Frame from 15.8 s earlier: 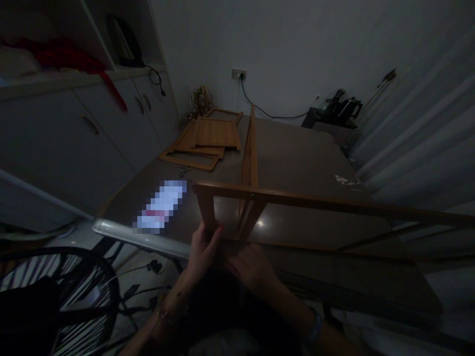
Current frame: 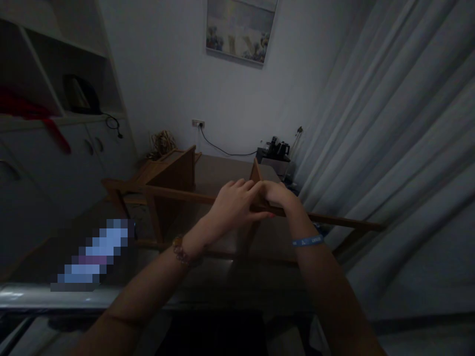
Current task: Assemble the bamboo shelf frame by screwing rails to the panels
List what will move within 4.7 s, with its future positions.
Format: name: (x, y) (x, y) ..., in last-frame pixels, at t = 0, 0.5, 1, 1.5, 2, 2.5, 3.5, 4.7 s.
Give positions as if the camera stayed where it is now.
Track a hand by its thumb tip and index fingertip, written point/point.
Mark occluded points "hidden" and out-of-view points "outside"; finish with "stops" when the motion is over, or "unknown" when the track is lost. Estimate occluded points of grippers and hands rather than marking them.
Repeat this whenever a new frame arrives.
bamboo shelf panel: (255, 193) (255, 191) (257, 185) (254, 182) (254, 184) (254, 183) (259, 191) (269, 203)
long bamboo rail frame: (241, 229) (238, 229) (237, 228) (233, 227) (232, 227) (234, 228) (238, 226) (263, 222)
left hand: (272, 214)/(262, 191) (266, 217)/(264, 198) (266, 215)/(268, 202) (262, 215)/(263, 203) (260, 215)/(266, 195) (261, 216)/(267, 206) stops
right hand: (254, 198)/(257, 193) (255, 193)/(259, 193) (254, 191)/(260, 189) (259, 187)/(259, 184) (258, 189)/(257, 187) (259, 188)/(257, 186) (266, 242)/(267, 229) (246, 232)/(269, 213)

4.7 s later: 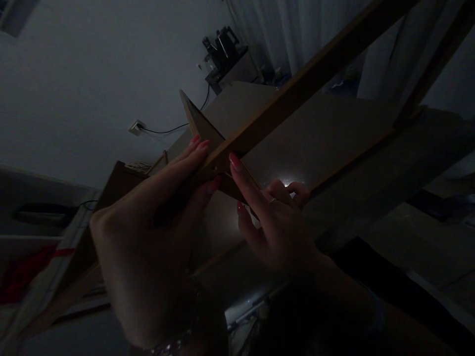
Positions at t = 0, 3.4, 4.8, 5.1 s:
bamboo shelf panel: (212, 143) (184, 149) (179, 147) (179, 146)
long bamboo rail frame: (237, 188) (216, 224) (215, 228) (215, 228)
left hand: (214, 185)/(209, 145) (217, 180)/(220, 148) (220, 179)/(220, 146) (224, 177)/(221, 146)

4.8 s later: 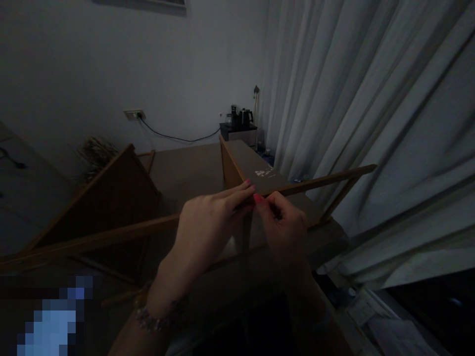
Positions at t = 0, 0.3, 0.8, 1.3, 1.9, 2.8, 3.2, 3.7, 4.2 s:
right hand: (255, 198)/(262, 215) (251, 197)/(261, 210) (257, 201)/(261, 214) (259, 199)/(262, 224) (294, 224)/(288, 205) (267, 227)/(261, 212) (262, 233)/(265, 212) (283, 229)/(283, 208) (272, 242)/(259, 227)

